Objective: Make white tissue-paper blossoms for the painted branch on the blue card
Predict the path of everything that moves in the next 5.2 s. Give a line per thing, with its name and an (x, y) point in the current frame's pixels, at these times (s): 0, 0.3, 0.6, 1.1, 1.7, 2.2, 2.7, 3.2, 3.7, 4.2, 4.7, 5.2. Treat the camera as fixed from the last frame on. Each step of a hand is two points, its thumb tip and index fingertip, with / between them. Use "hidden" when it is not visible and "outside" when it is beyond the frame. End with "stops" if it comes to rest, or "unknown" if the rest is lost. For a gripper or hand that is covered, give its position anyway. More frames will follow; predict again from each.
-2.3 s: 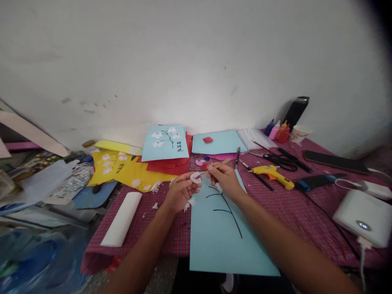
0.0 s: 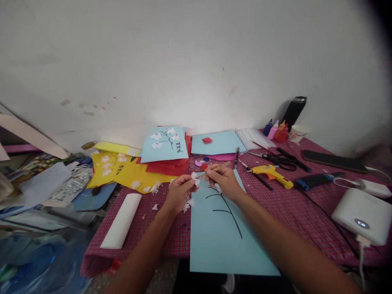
white tissue-paper petal: (196, 177) (196, 182) (197, 181) (195, 182) (195, 180) (197, 183) (197, 182) (198, 183) (199, 183) (200, 181) (196, 183) (185, 188)
left hand: (195, 181)/(194, 181) (196, 183)/(193, 182) (197, 183)/(196, 180) (195, 182)/(195, 180) (197, 184)/(198, 179) (198, 183)/(199, 181) (198, 183)/(199, 183) (199, 183)/(202, 185) (199, 184)/(200, 186) (199, 184)/(201, 182) (196, 184)/(197, 184) (186, 191)/(189, 193)

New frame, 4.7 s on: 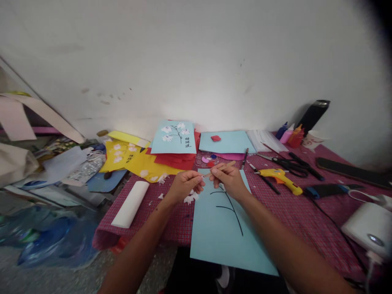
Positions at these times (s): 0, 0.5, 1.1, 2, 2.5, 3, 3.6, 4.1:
wooden-handled paintbrush: (219, 170) (219, 167) (219, 168) (217, 169) (217, 169) (217, 168) (230, 160) (219, 166)
white tissue-paper petal: (202, 177) (191, 181) (190, 192) (190, 192) (190, 192) (190, 192) hidden hidden
white tissue-paper petal: hidden hidden hidden hidden hidden (179, 178) (203, 169) (201, 173)
left hand: (202, 178)/(203, 178) (193, 183)/(194, 186) (175, 185)/(178, 185) (182, 192)/(183, 186) (177, 186)/(180, 188) (176, 177)/(178, 179) (201, 169)/(200, 173) (201, 171)/(197, 177)
right hand: (214, 169)/(212, 173) (221, 163)/(217, 167) (219, 164)/(217, 167) (217, 166)/(214, 169) (216, 167)/(214, 170) (216, 167)/(214, 169) (228, 157)/(224, 160) (209, 174)/(210, 172)

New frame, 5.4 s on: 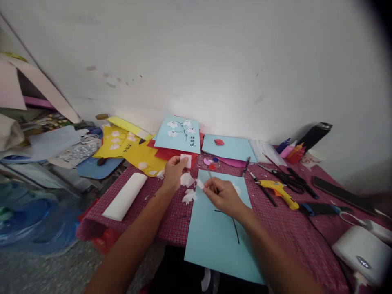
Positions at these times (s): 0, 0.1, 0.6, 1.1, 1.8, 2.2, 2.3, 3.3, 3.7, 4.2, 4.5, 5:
wooden-handled paintbrush: (213, 181) (202, 197) (237, 168) (229, 170) (228, 171) (230, 170) (230, 171) (231, 170) (229, 170) (228, 170) stops
white tissue-paper petal: (186, 161) (186, 162) (205, 173) (208, 178) (209, 178) (208, 176) stops
white tissue-paper square: (200, 184) (194, 194) (188, 204) stops
left hand: (189, 159)/(187, 162) (188, 158)/(186, 161) (206, 172)/(207, 174) (210, 175)/(212, 177) (210, 181)/(212, 177) (208, 175)/(210, 177) (208, 175)/(209, 177) (206, 179)/(211, 172) (208, 176)/(211, 174) stops
right hand: (205, 189)/(206, 191) (197, 200)/(198, 201) (238, 162)/(228, 170) (228, 166)/(221, 171) (229, 165)/(223, 170) (225, 167)/(220, 171) (225, 168)/(220, 172) (226, 167)/(220, 170) (224, 168)/(219, 174) (223, 172)/(221, 169) (222, 171)/(220, 176) (222, 171)/(221, 174)

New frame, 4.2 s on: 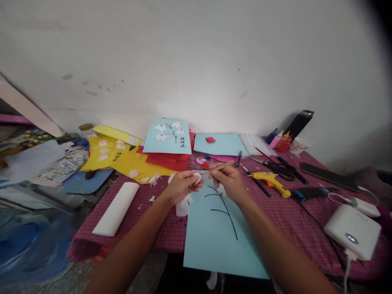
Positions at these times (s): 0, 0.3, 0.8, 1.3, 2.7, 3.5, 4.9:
wooden-handled paintbrush: (218, 168) (218, 170) (218, 171) (217, 170) (224, 167) (222, 168) (231, 164)
white tissue-paper square: (182, 208) (182, 208) (182, 208) (182, 208) (182, 208) (182, 208) (203, 170)
left hand: (199, 177)/(201, 176) (200, 177)/(203, 176) (198, 175)/(202, 176) (199, 174)/(202, 177) (198, 176)/(200, 174) (172, 190)/(177, 188) (204, 168)/(199, 168)
right hand: (214, 171)/(211, 168) (212, 170)/(211, 175) (212, 170)/(212, 173) (212, 170)/(211, 174) (223, 164)/(220, 167) (220, 165)/(219, 169) (229, 161)/(226, 163)

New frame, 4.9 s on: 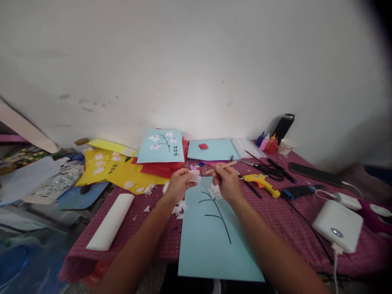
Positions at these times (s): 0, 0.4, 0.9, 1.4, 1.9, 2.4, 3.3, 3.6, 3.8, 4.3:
wooden-handled paintbrush: (219, 168) (214, 171) (213, 170) (212, 170) (212, 171) (212, 171) (218, 191) (221, 199) (221, 200) (220, 195)
white tissue-paper square: (194, 176) (192, 176) (193, 175) (192, 174) (193, 176) (194, 177) (199, 183) stops
left hand: (195, 174)/(190, 175) (191, 175)/(189, 176) (191, 177)/(192, 172) (192, 175)/(192, 172) (193, 176)/(191, 174) (194, 177)/(193, 174) (199, 183)/(200, 181) stops
right hand: (217, 165)/(215, 168) (212, 168)/(210, 170) (211, 169)/(209, 170) (210, 169)/(209, 170) (209, 170)/(207, 170) (207, 173)/(206, 171) (204, 181)/(204, 178) (202, 183)/(200, 181) (203, 183)/(204, 183) (205, 180)/(206, 179)

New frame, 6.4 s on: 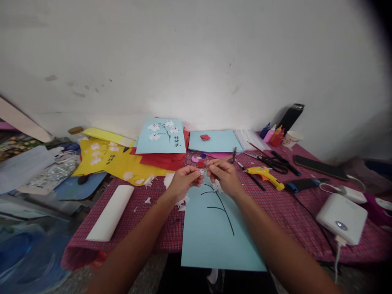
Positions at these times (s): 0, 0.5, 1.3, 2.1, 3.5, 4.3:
white tissue-paper square: (203, 171) (204, 172) (201, 171) (201, 171) (182, 213) (182, 213)
left hand: (201, 172)/(200, 173) (201, 172)/(203, 170) (200, 173)/(202, 165) (201, 173)/(203, 167) (169, 200)/(176, 195) (166, 182)/(170, 180)
right hand: (211, 166)/(209, 165) (211, 164)/(212, 169) (213, 163)/(212, 166) (218, 160)/(216, 164) stops

